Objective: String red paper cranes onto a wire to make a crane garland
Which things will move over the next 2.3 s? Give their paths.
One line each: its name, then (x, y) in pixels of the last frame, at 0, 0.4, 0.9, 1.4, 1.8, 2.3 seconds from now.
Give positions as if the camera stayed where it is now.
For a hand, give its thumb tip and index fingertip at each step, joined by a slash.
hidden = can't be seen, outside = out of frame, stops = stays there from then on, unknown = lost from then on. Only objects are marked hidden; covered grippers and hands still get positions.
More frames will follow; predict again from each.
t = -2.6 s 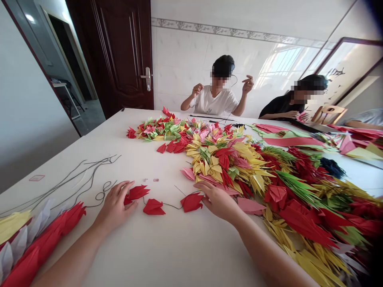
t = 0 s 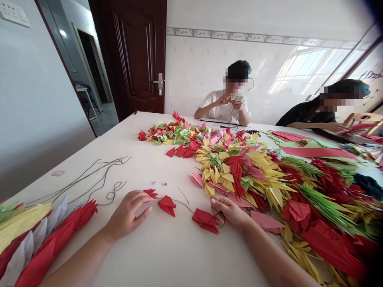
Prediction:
red paper crane: (150, 194) (150, 194) (150, 194) (150, 194) (150, 194) (140, 199)
red paper crane: (206, 221) (204, 219) (209, 223) (188, 204) (188, 206) (183, 207)
thin dark wire: (184, 206) (185, 208) (181, 207) (204, 212) (205, 209) (202, 209)
left hand: (149, 209)/(154, 202) (166, 237)/(176, 212) (214, 230)/(213, 209) (192, 200)/(189, 196) (194, 212)/(190, 195) (137, 205)/(137, 192)
right hand: (210, 200)/(217, 211) (210, 201)/(218, 209) (214, 202)/(219, 210) (217, 206)/(222, 211) (218, 198)/(219, 195) (215, 196)/(217, 197)

